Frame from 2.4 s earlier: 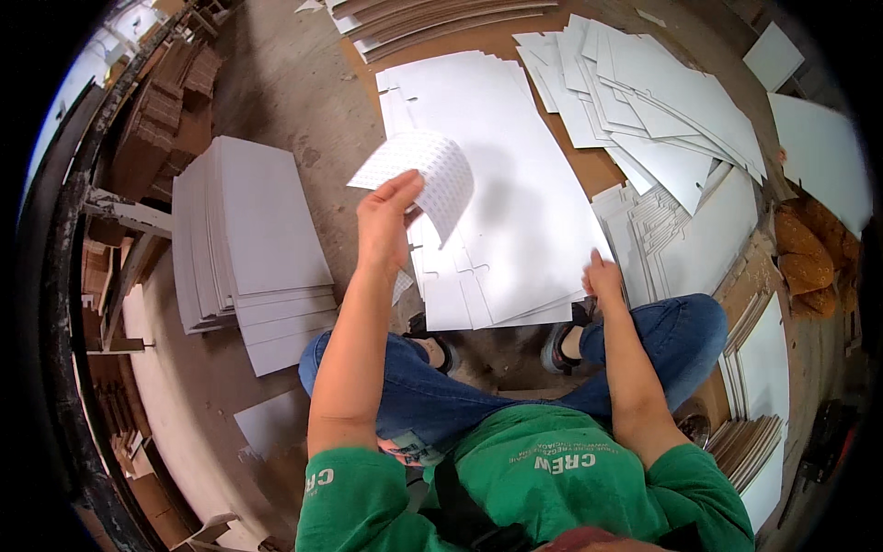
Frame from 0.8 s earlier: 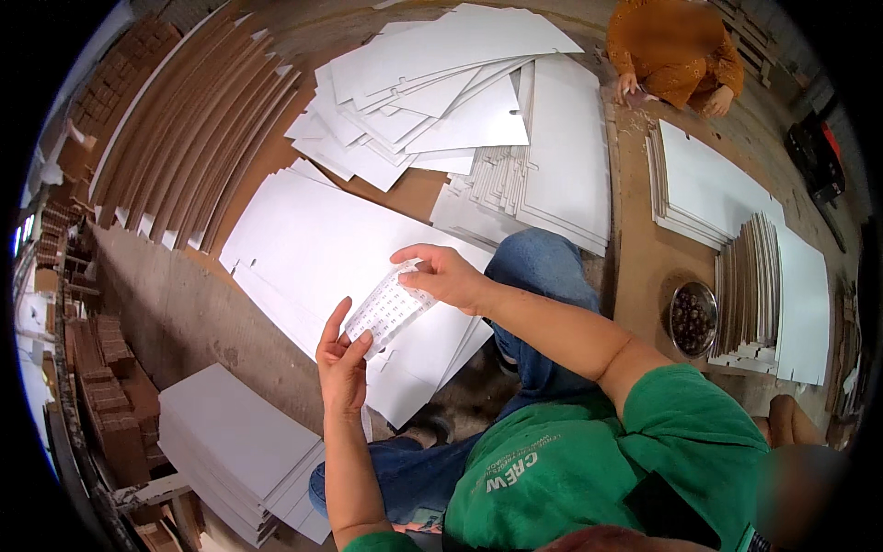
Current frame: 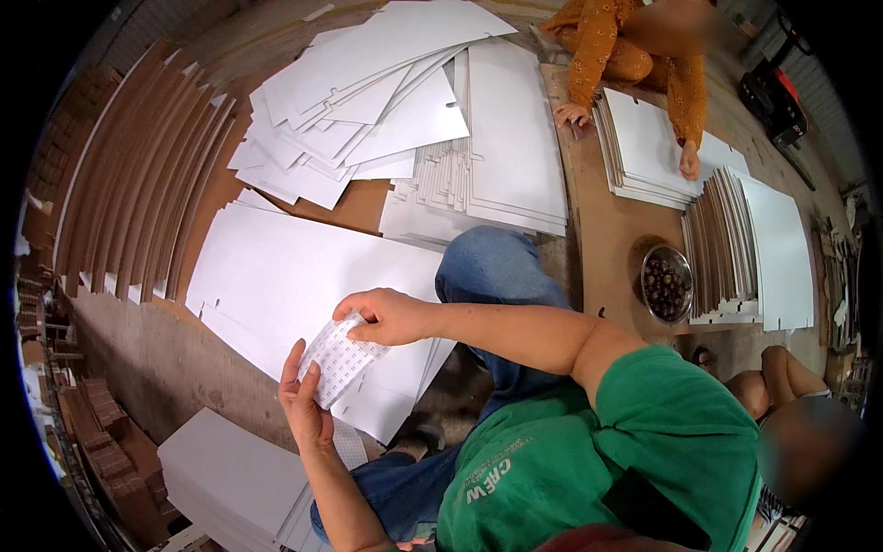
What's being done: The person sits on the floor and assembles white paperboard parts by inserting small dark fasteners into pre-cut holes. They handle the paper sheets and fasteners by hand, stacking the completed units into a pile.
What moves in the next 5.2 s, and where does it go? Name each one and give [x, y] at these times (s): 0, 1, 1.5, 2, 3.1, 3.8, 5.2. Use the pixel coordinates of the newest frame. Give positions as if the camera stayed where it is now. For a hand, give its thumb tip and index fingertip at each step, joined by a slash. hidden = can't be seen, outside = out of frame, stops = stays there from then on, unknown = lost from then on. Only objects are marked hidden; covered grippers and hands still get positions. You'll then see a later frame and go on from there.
white sheet of number stickers: [339, 357] [276, 411] [279, 418] [280, 418] [281, 288] [500, 143] [482, 138]
left hand: [316, 367]/[304, 343] [270, 427]/[251, 415] [270, 429]/[250, 417] [267, 425]/[248, 411] [301, 328]/[262, 308] [511, 168]/[476, 149] [486, 151]/[455, 140]
right hand: [356, 335]/[342, 322] [380, 250]/[376, 249] [370, 260]/[368, 260] [373, 261]/[370, 260] [494, 299]/[497, 249] [501, 301]/[503, 262] [543, 315]/[541, 316]

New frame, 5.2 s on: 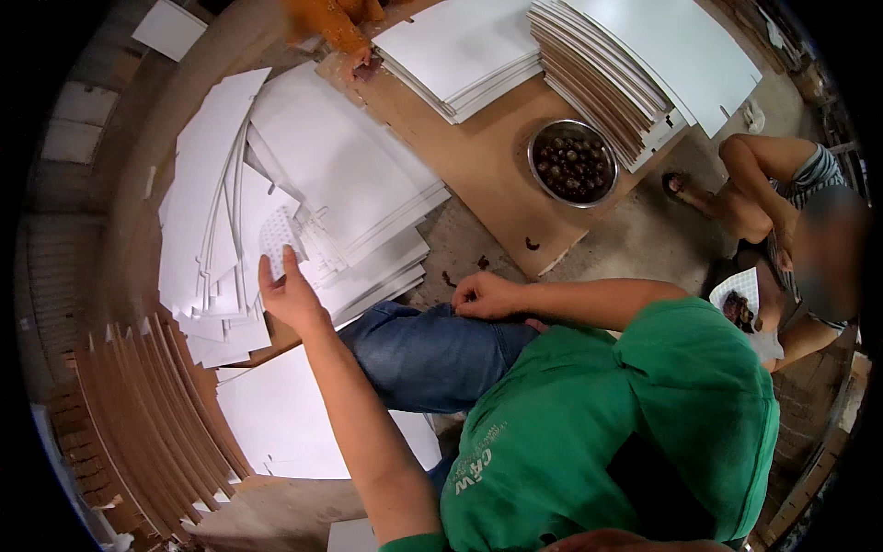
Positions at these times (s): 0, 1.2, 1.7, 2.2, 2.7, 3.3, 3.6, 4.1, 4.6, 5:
white sheet of number stickers: [280, 239] [280, 257] [281, 253] [281, 256] [282, 251] [279, 261] [282, 243] stops
green grape: hidden hidden hidden [550, 145] [525, 165] [520, 506] hidden hidden hidden hidden
left hand: [288, 251]/[268, 258] [281, 265]/[267, 273] [280, 266]/[268, 272] [279, 268]/[268, 274] [278, 267]/[270, 271] [277, 275]/[269, 279] [283, 259]/[274, 264] stops
right hand: [460, 311]/[462, 310] [564, 169]/[564, 166] [558, 173]/[563, 163] [558, 147]/[559, 149] [545, 164]/[512, 163] [579, 461]/[467, 511] [387, 352]/[388, 362] [381, 338]/[401, 371] [379, 330]/[401, 366] [379, 330]/[402, 366]

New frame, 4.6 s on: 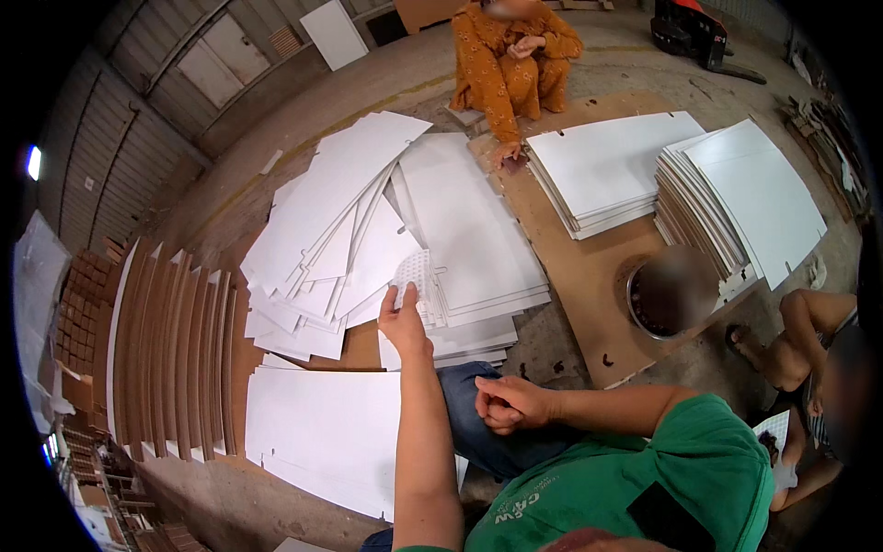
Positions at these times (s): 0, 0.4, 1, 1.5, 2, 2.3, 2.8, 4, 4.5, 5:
white sheet of number stickers: [411, 275] [410, 277] [401, 282] [391, 288] [369, 319] [362, 327] [403, 310] [389, 322] [370, 342] [370, 343]
left hand: [412, 285]/[397, 286] [411, 289]/[398, 289] [405, 293]/[389, 295] [400, 298]/[382, 300] [378, 317]/[364, 322] [374, 327]/[357, 331] [408, 334]/[371, 306] [378, 344]/[362, 327] [358, 360]/[347, 352] [359, 360]/[347, 353]
right hand: [482, 378]/[487, 414] [483, 378]/[489, 414] [482, 379]/[488, 415] [483, 380]/[490, 414] [477, 391]/[481, 427] [473, 395]/[476, 432] [467, 400]/[473, 435] [543, 303]/[541, 326] [580, 264]/[573, 283] [596, 258]/[589, 277]

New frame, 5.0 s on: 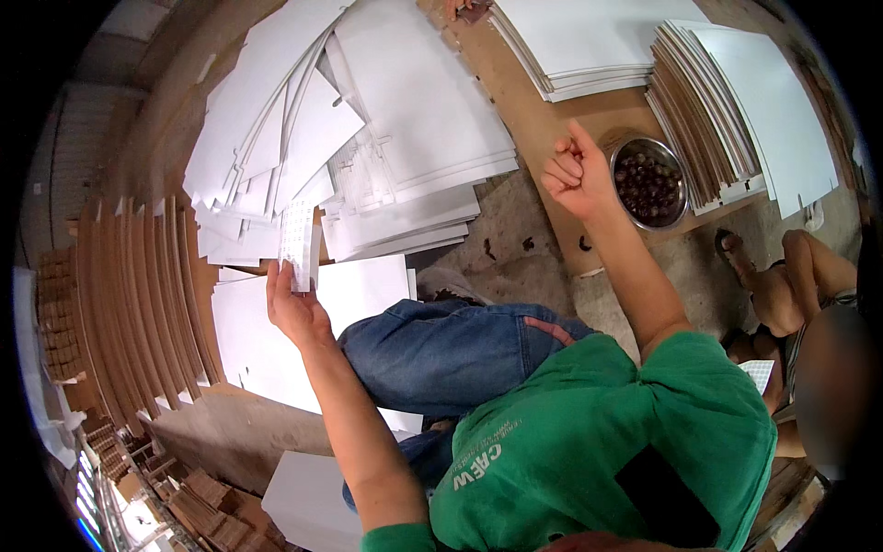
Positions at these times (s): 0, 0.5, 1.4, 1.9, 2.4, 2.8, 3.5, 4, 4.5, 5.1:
white sheet of number stickers: [298, 244] [295, 244] [296, 252] [297, 251] [295, 260] [295, 254] [312, 219] [312, 219] [322, 218] [323, 220]
left hand: [287, 268]/[277, 261] [286, 270]/[275, 263] [285, 277]/[274, 270] [287, 277]/[276, 271] [287, 284]/[274, 279] [288, 280]/[273, 273] [315, 252]/[286, 232] [311, 246]/[287, 230] [318, 243]/[297, 228] [315, 245]/[295, 231]
right hand: [575, 125]/[566, 148] [595, 127]/[588, 151] [625, 133]/[616, 153] [648, 139]/[638, 158] [643, 140]/[632, 158] [605, 153]/[596, 178] [444, 295]/[460, 316] [605, 179]/[605, 178] [623, 174]/[631, 172] [619, 173]/[631, 175]

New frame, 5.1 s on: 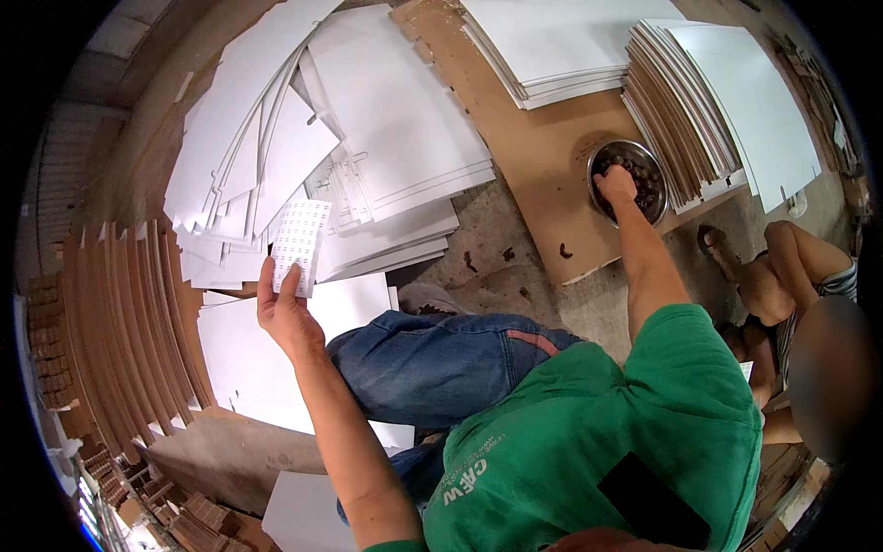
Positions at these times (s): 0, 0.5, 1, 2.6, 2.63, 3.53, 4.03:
white sheet of number stickers: [299, 246] [300, 241] [295, 234] [301, 221] [299, 224] [260, 308] [264, 291]
dark brownish grape: hidden [540, 167] outside hidden hidden hidden hidden
left hand: [293, 271]/[273, 257] [293, 268]/[273, 254] [294, 264]/[271, 251] [296, 241]/[278, 233] [293, 247]/[275, 239] [261, 328]/[247, 329] [262, 314]/[249, 312]
right hand: [597, 177]/[609, 178] [560, 174]/[565, 186] outside [421, 281]/[420, 309] [434, 264]/[429, 291] [472, 269]/[484, 277] [529, 199]/[533, 216]

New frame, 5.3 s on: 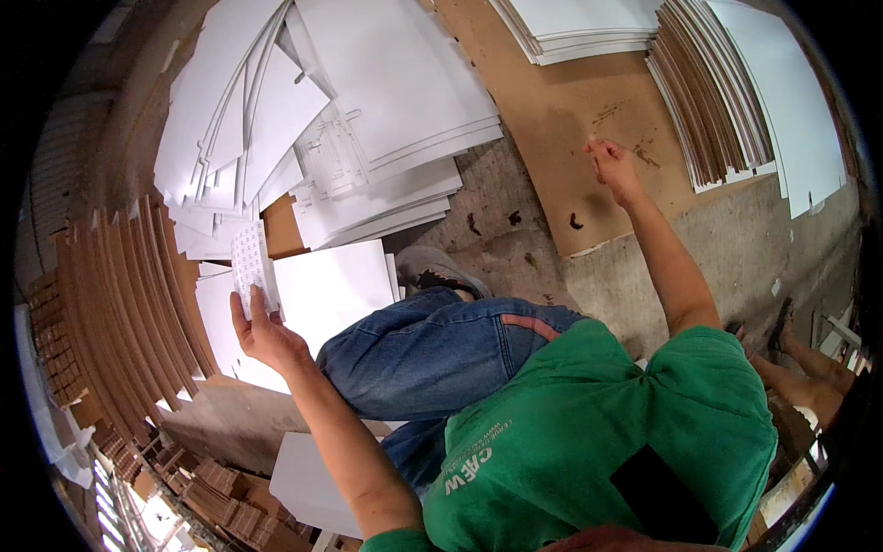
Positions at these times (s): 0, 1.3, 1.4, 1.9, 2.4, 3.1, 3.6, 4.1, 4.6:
white sheet of number stickers: [252, 266] [253, 263] [253, 263] [251, 266] [249, 271] [296, 499] [307, 426] [272, 422] [272, 411]
left hand: [256, 292]/[239, 291] [255, 290]/[239, 289] [254, 290]/[239, 289] [254, 292]/[238, 291] [255, 303]/[239, 301] [302, 497]/[299, 501] [312, 436]/[292, 428] [289, 433]/[260, 425] [289, 430]/[266, 417]
right hand: [592, 137]/[584, 154] [581, 141]/[576, 155] [581, 141]/[576, 156] [582, 142]/[577, 156] [581, 145]/[574, 156] [465, 232]/[465, 236] [291, 366]/[282, 350] [265, 406]/[252, 390] [263, 391]/[257, 382]

